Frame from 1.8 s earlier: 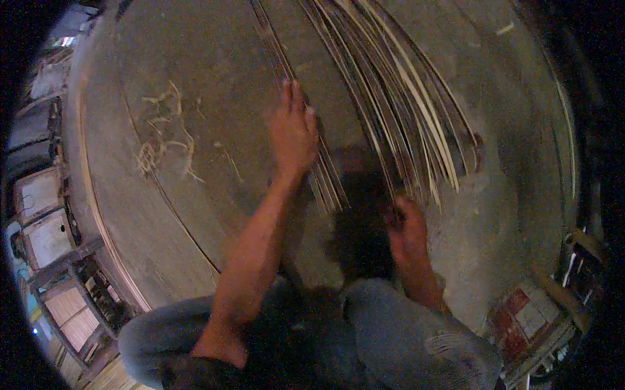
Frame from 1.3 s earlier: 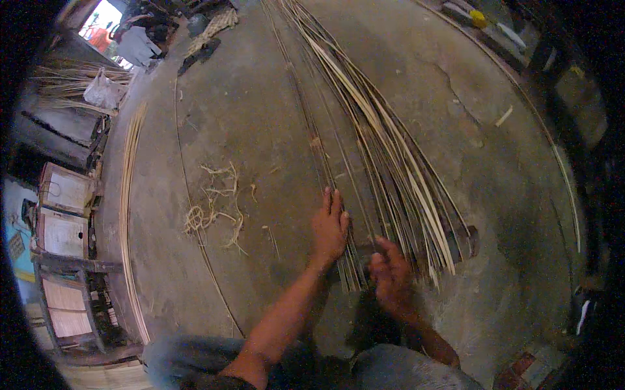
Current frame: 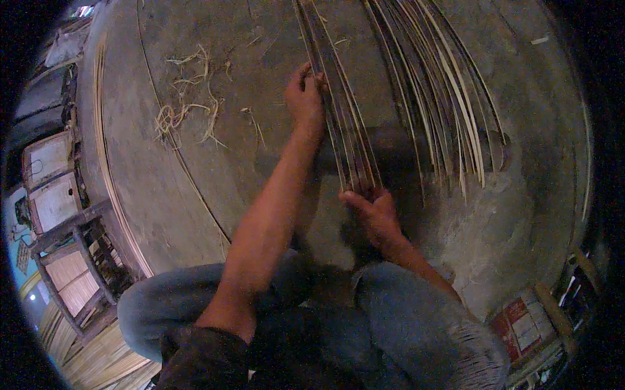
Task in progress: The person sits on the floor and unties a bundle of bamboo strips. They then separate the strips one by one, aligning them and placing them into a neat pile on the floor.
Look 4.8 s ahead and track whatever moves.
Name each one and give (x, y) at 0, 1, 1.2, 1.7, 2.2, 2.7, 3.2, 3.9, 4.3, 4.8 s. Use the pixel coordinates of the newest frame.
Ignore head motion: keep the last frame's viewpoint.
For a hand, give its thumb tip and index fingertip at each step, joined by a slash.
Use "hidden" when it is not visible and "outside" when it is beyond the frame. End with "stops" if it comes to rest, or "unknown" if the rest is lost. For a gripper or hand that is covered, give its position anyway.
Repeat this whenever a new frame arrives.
wide pale bamboo strip: hidden hidden (390, 85) (364, 14) outside (321, 0) (348, 2) outside outside (319, 43)
curved pale bamboo strip: (477, 78) (477, 78) (477, 78) (477, 78) (477, 78) (477, 78) (477, 78) outside outside (478, 74)
left hand: (313, 75)/(311, 63) (333, 77)/(311, 66) (327, 76)/(302, 65) (354, 75)/(349, 57) (341, 72)/(336, 56) (330, 75)/(324, 56) (355, 96)/(349, 68) (365, 93)/(359, 66) (364, 94)/(358, 68) (361, 87)/(354, 60)
right hand: (345, 193)/(347, 186) (394, 194)/(387, 194) (419, 193)/(418, 190) (423, 142)/(427, 139) (382, 102)/(389, 90) (366, 143)/(362, 122) (394, 190)/(397, 166) (492, 65)/(493, 72) (453, 71)/(455, 68) (361, 210)/(367, 182)

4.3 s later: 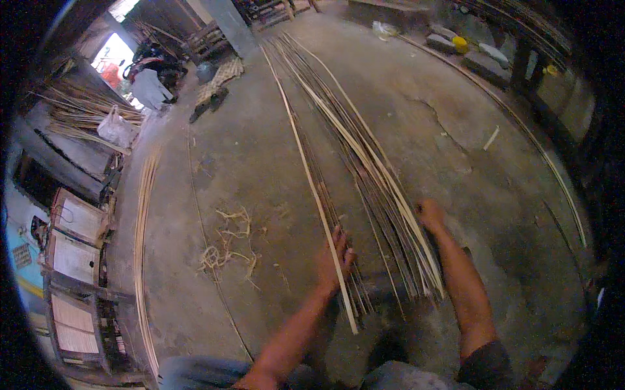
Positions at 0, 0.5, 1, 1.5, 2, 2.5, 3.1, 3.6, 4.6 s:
wide pale bamboo strip: (311, 183) (316, 221) (323, 248) (346, 248) (360, 245) (348, 244) (363, 236) stops
curved pale bamboo strip: (376, 144) (421, 214) stops
dark bamboo strip: hidden hidden hidden hidden hidden hidden (382, 238) (376, 226) (319, 186)
left hand: (349, 252)/(344, 234) (346, 247)/(340, 229) (345, 245)/(339, 227) (342, 245)/(337, 228) (344, 241)/(335, 222) (348, 242)/(336, 221) (349, 243)/(337, 223) (351, 245)/(340, 224) (356, 244)/(342, 224)
right hand: (419, 212)/(421, 208) (349, 329)/(352, 311) (345, 335)/(349, 328) (380, 313)/(383, 309) (391, 320)/(396, 315) (373, 313)/(379, 308) (412, 293)/(405, 293) (407, 301)/(402, 299) (357, 302)/(357, 286)

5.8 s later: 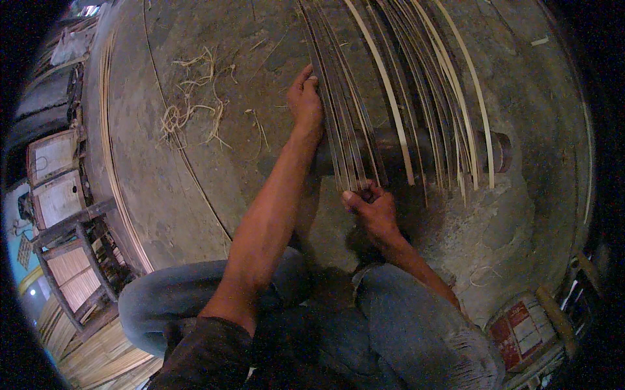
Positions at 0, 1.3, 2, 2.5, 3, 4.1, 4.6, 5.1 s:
wide pale bamboo strip: (388, 86) (388, 86) (362, 86) (354, 79) (323, 5) (340, 9) (353, 94) (352, 94)
dark bamboo strip: (337, 97) (353, 102) hidden hidden hidden hidden hidden hidden
left hand: (312, 79)/(313, 67) (347, 79)/(329, 61) (344, 79)/(341, 61) (359, 91)/(335, 64) (355, 100)/(344, 69) (357, 93)/(340, 64) (355, 89)/(345, 61) (352, 87)/(343, 61)
right hand: (344, 195)/(349, 192) (373, 182)/(372, 184) (384, 184)/(388, 180) (394, 182)/(391, 183) (392, 180)/(391, 159) (390, 158)/(384, 152) (378, 204)/(380, 203) (372, 185)/(370, 189)

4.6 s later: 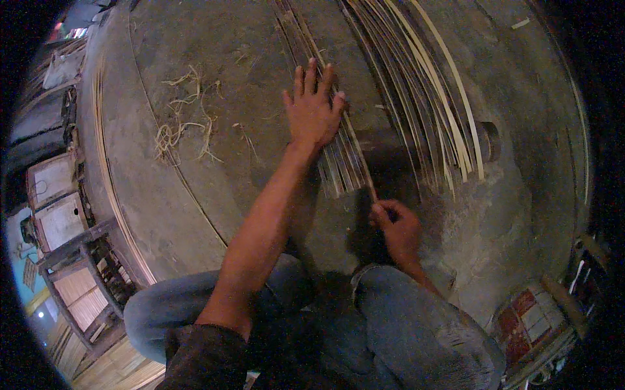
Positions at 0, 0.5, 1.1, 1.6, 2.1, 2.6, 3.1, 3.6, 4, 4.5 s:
thin dark bamboo strip: (390, 97) (390, 97) (390, 97) (387, 94) outside outside outside outside (350, 86) (347, 92)
left hand: (341, 93)/(328, 66) (338, 92)/(327, 66) (335, 92)/(327, 68) (337, 95)/(329, 68) (338, 98)/(329, 71) (337, 98)/(329, 71) (337, 100)/(327, 74) (339, 93)/(330, 63) (337, 93)/(335, 65) (328, 90)/(320, 62)
right hand: (374, 208)/(376, 207) (366, 189)/(365, 193) (361, 187)/(362, 192) (395, 191)/(390, 195) (384, 148)/(380, 131) (415, 123)/(404, 94) (385, 139)/(383, 106) (379, 149)/(374, 125) (387, 201)/(391, 187) (378, 191)/(383, 182)

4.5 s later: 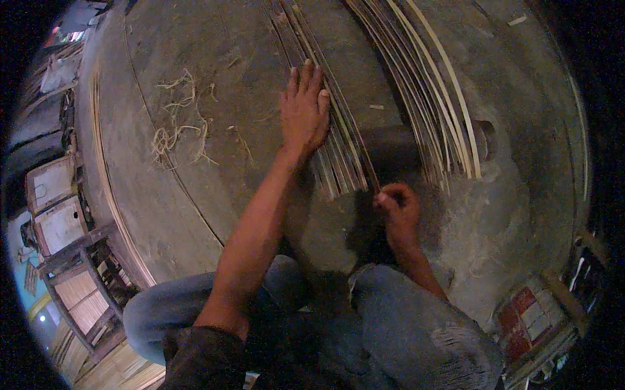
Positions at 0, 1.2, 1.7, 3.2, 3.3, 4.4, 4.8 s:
left hand: (325, 95)/(317, 66) (318, 91)/(305, 61) (325, 90)/(310, 63) (333, 97)/(329, 73) stops
right hand: (376, 197)/(381, 187) (361, 195)/(363, 188) (361, 188)/(364, 184) (371, 189)/(367, 195) (374, 189)/(369, 194) (438, 180)/(430, 180) (430, 207)/(424, 211)

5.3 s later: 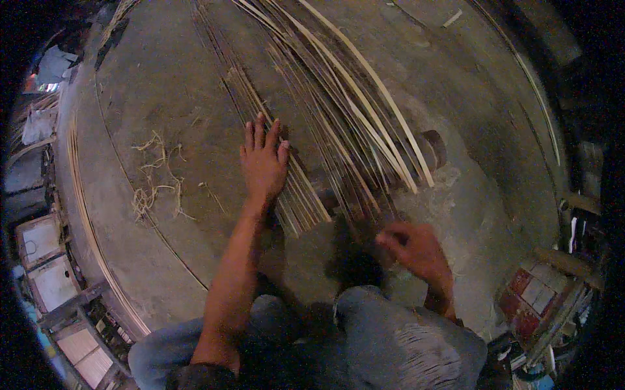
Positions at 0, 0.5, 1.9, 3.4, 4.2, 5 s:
bunch of dark bamboo strips: (327, 127) (327, 127) (327, 127) (327, 127) (362, 118) (357, 122)
narrow bamboo strip: hidden (314, 51) (297, 135) stops
left hand: (284, 144)/(276, 122) (293, 143)/(282, 120) (289, 132)/(271, 105) unknown
right hand: (381, 231)/(387, 230) (374, 144)/(370, 125) (351, 219)/(353, 208) (397, 217)/(389, 218) (412, 191)/(408, 189) (398, 213)/(395, 210)

